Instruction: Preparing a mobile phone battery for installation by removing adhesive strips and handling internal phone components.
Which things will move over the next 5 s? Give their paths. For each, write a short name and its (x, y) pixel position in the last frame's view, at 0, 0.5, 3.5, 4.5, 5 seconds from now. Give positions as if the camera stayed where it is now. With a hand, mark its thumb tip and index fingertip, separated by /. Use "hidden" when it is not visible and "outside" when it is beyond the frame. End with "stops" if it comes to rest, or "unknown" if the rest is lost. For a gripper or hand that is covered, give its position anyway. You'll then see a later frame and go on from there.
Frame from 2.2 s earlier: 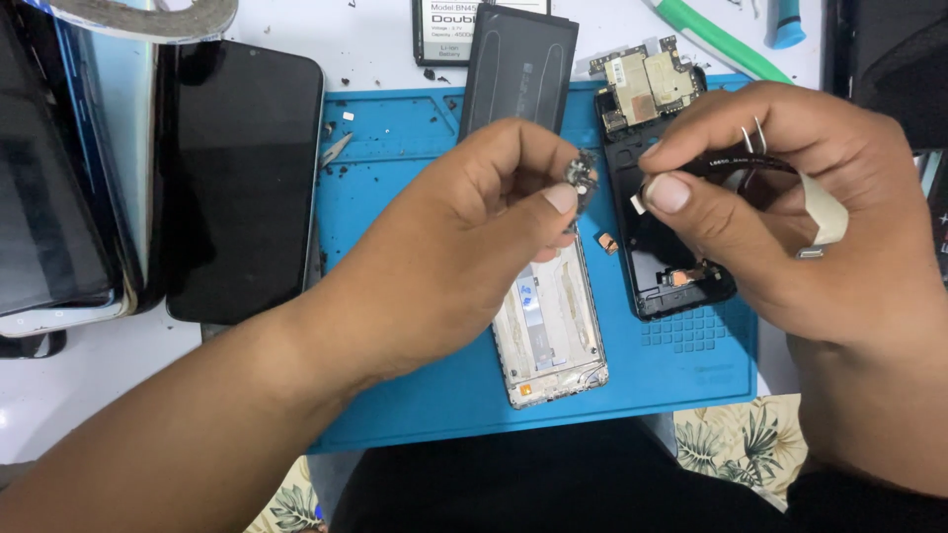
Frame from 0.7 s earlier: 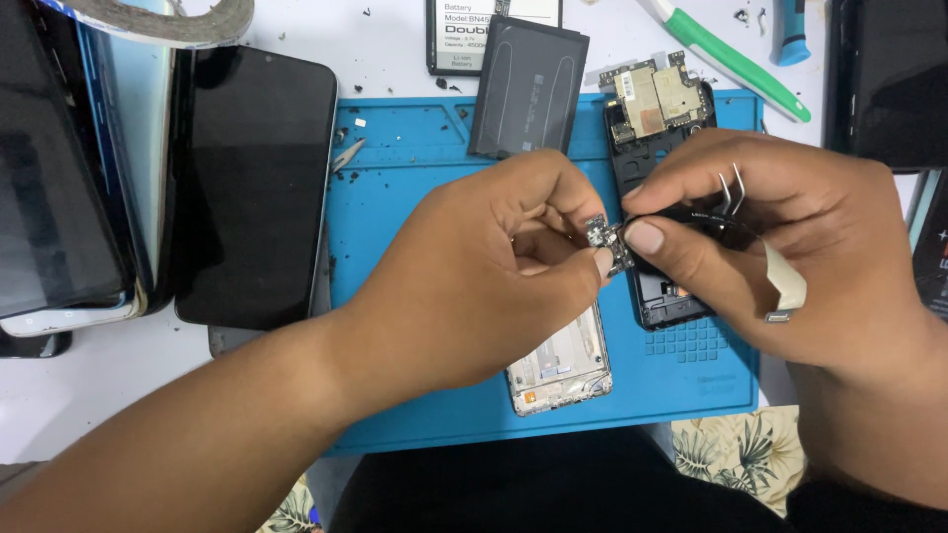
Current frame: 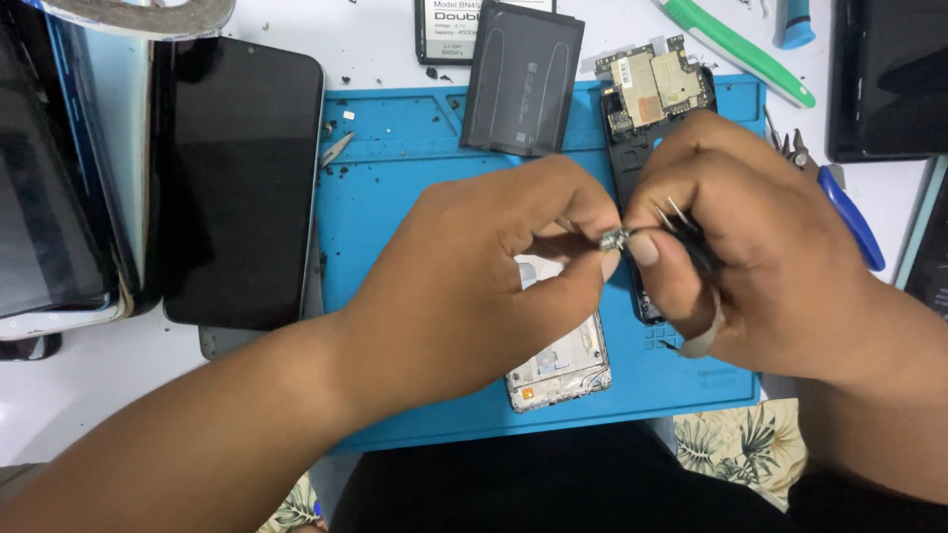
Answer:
black flex ribbon cable: (699, 258) (703, 240) (579, 370) (574, 361) (572, 359)
metal tweezers: (675, 221) (716, 189) hidden hidden hidden
left hand: (601, 261)/(592, 260) (600, 270)/(606, 193) (553, 359)/(550, 367) (544, 353)/(543, 363) (548, 357)/(551, 355)
right hand: (639, 234)/(644, 232) (624, 226)/(628, 223) (707, 446)/(693, 424) (659, 423)/(618, 397) (673, 403)/(628, 383)

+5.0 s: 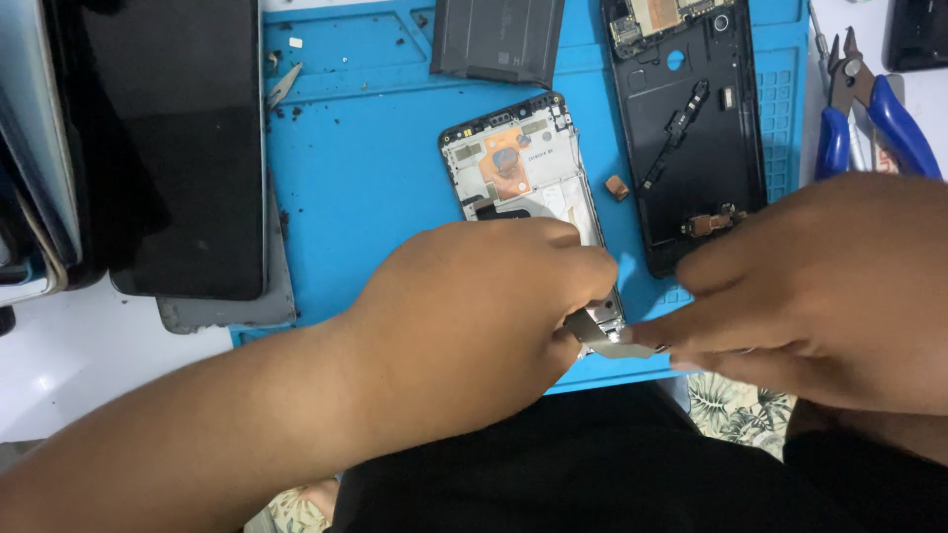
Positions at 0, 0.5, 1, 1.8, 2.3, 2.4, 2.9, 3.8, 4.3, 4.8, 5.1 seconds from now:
small charging circuit board: hidden (608, 335) (606, 333) (586, 322) (587, 319) (589, 310) (668, 157) (669, 191) (650, 179) stops
black flex ribbon cable: (582, 326) (587, 309) (627, 289) (555, 308) (544, 305) (549, 297) (566, 222) (692, 325) (676, 299) (665, 301) (664, 292)
metal tweezers: hidden hidden (749, 221) (709, 267) (711, 251) (705, 257) (803, 177) (944, 182) (857, 237) (793, 277) (762, 296)
phone display frame with silver backing: (532, 207) (523, 150) (564, 221) (558, 317) (543, 318) (547, 312) (569, 218) (686, 326) (653, 300) stops
left hand: (555, 325)/(559, 322) (573, 345)/(606, 249) (561, 353)/(595, 268) (554, 366)/(556, 259) (481, 375)/(535, 264) (488, 359)/(531, 266) (587, 376)/(594, 141) (626, 221)/(561, 276) (615, 208)/(566, 264) (600, 189)/(607, 246) (603, 185)/(594, 253)
right hand: (695, 368)/(645, 347) (680, 308)/(661, 273) (676, 235)/(669, 213) (669, 308)/(644, 247) (670, 296)/(642, 237) (656, 302)/(633, 243) (661, 198)/(646, 175) (762, 194)/(745, 134) (712, 252)/(683, 160) (671, 245)/(653, 207) (678, 272)/(647, 205)

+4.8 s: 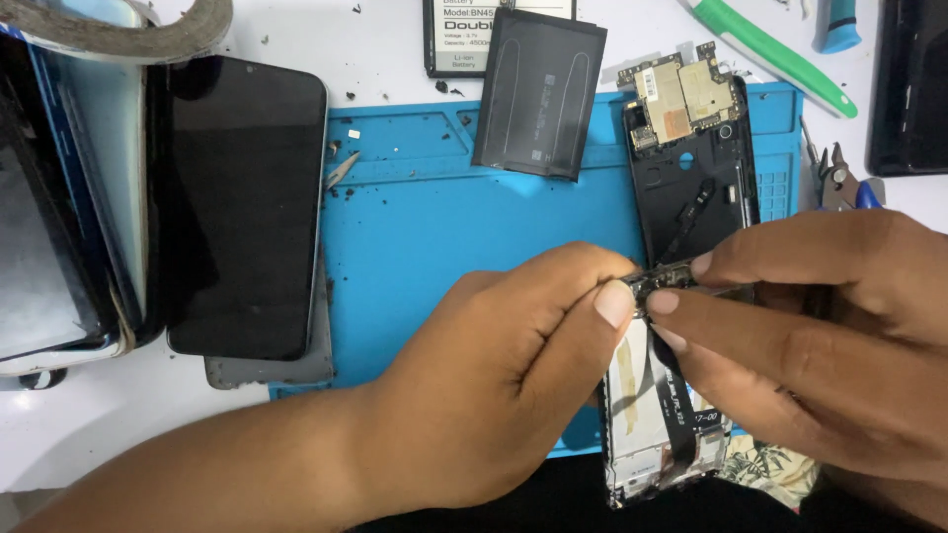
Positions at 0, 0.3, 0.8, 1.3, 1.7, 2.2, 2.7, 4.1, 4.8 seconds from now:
small charging circuit board: (661, 281) (660, 279) (653, 282) (642, 277) (634, 264) (655, 272) (644, 274) (661, 266) (656, 265)
black flex ribbon cable: (674, 397) (672, 389) (677, 405) (686, 402) (685, 381) (676, 376) (657, 374) (666, 373) (672, 374)
metal tweezers: (782, 372) (756, 385) (731, 387) (735, 372) hidden hidden hidden (803, 314) (811, 335)
phone display frame with silver backing: (664, 391) (665, 388) (669, 390) (668, 388) (670, 373) (661, 374) (640, 390) (648, 380) (651, 373)
left hand: (619, 300)/(621, 337) (621, 294)/(610, 343) (620, 288)/(620, 338) (620, 285)/(634, 332) (621, 281)/(626, 323) (619, 281)/(636, 319) (610, 261)/(579, 332) (635, 289)/(659, 333) (628, 295)/(656, 325)
right hand: (676, 334)/(661, 304) (681, 353)/(654, 296) (672, 358)/(660, 331) (672, 349)/(663, 336) (685, 349)/(663, 328) (685, 311)/(684, 234) (670, 307)/(668, 255) (744, 268)/(684, 233) (730, 310)/(698, 246)

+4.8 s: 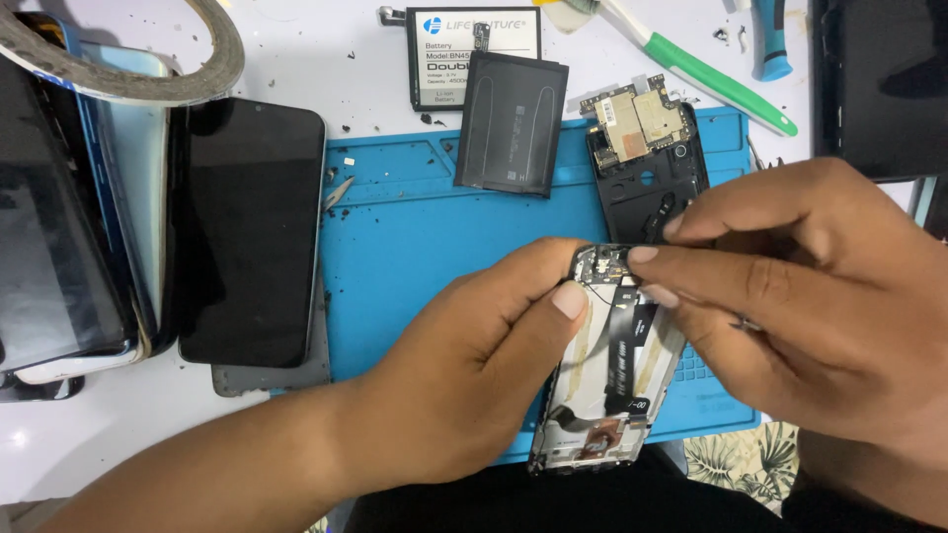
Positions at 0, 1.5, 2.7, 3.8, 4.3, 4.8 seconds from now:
small charging circuit board: (609, 266) (610, 282) (607, 291) stops
black flex ribbon cable: (622, 358) (619, 371) (607, 379) (610, 383) (617, 388) (620, 389)
metal tweezers: (745, 323) hidden hidden (717, 383) (734, 352) (749, 324)
left hand: (580, 290)/(611, 318) (586, 314)/(612, 321) (582, 321)/(607, 317) (587, 324)/(625, 310) (590, 329)/(628, 315) (589, 332)/(621, 329)
right hand: (678, 306)/(647, 250) (639, 332)/(623, 295) (665, 360)/(613, 302) (636, 352)/(618, 299) (644, 362)/(619, 301) (649, 344)/(621, 297)

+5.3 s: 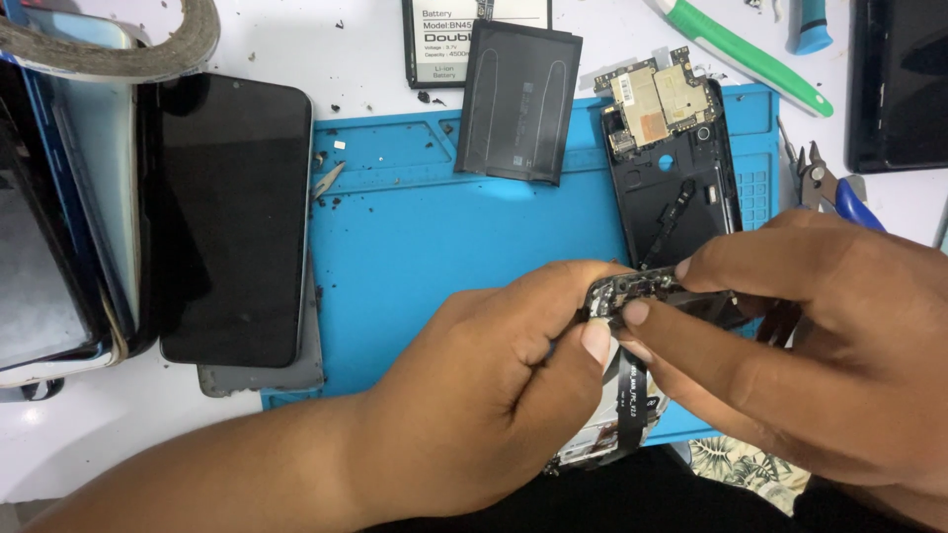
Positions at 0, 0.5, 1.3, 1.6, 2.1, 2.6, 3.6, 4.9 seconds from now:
small charging circuit board: (622, 295) (624, 297) (625, 297) (625, 297) (624, 304) (622, 304) (619, 313) (609, 312)
black flex ribbon cable: (633, 397) (628, 398) (634, 403) (632, 403) (626, 406) (617, 406) (629, 412) (621, 412)
metal tweezers: (778, 326) (771, 340) (776, 352) (775, 351) (788, 349) (785, 350) (791, 333) hidden
left hand: (602, 329)/(632, 335) (598, 333)/(605, 333) (598, 334)/(632, 338) (604, 333)/(622, 346) (597, 334)/(614, 347) (591, 336)/(599, 350) (600, 340)/(615, 348) (594, 340)/(607, 324)
right hand: (675, 340)/(641, 286) (698, 399)/(618, 324) (667, 381)/(653, 292) (670, 384)/(654, 293) (694, 368)/(627, 314) (675, 375)/(643, 329) (677, 402)/(641, 313) (677, 397)/(637, 322)

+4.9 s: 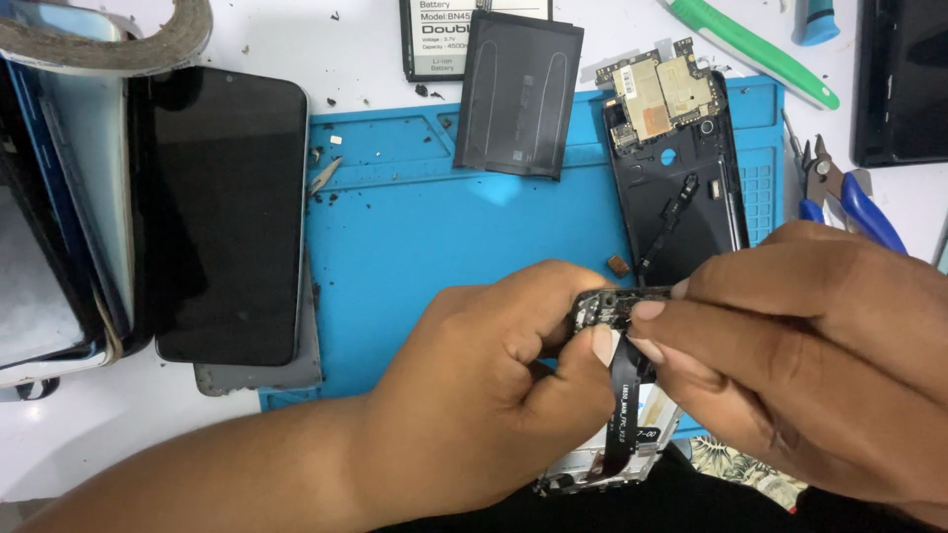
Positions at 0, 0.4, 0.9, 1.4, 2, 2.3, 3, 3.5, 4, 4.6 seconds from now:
small charging circuit board: (612, 309) (612, 304) (608, 298) (624, 319) (627, 341) (628, 345) (624, 345) (623, 342) (626, 334) (622, 332)
metal tweezers: hidden hidden (770, 345) (819, 342) (792, 351) (793, 352) (780, 345) stops
phone display frame with silver backing: (622, 395) (626, 390) (619, 400) (636, 396) (646, 368) (648, 369) (641, 371) (638, 371) (642, 384) (643, 383)
left hand: (597, 338)/(610, 322) (596, 332)/(619, 322) (596, 326)/(591, 353) (601, 346)/(610, 335) (609, 365)/(624, 337) (613, 367)/(627, 338) (608, 365)/(602, 357) (611, 357)/(604, 358) (608, 358)/(603, 340) (608, 355)/(578, 371)
right hand: (680, 396)/(641, 320) (686, 349)/(666, 298) (686, 383)/(633, 308) (673, 349)/(674, 266) (648, 354)/(643, 311) (653, 364)/(641, 308) (647, 362)/(635, 315) (643, 350)/(631, 319) (640, 339)/(636, 327) (643, 338)/(633, 319)

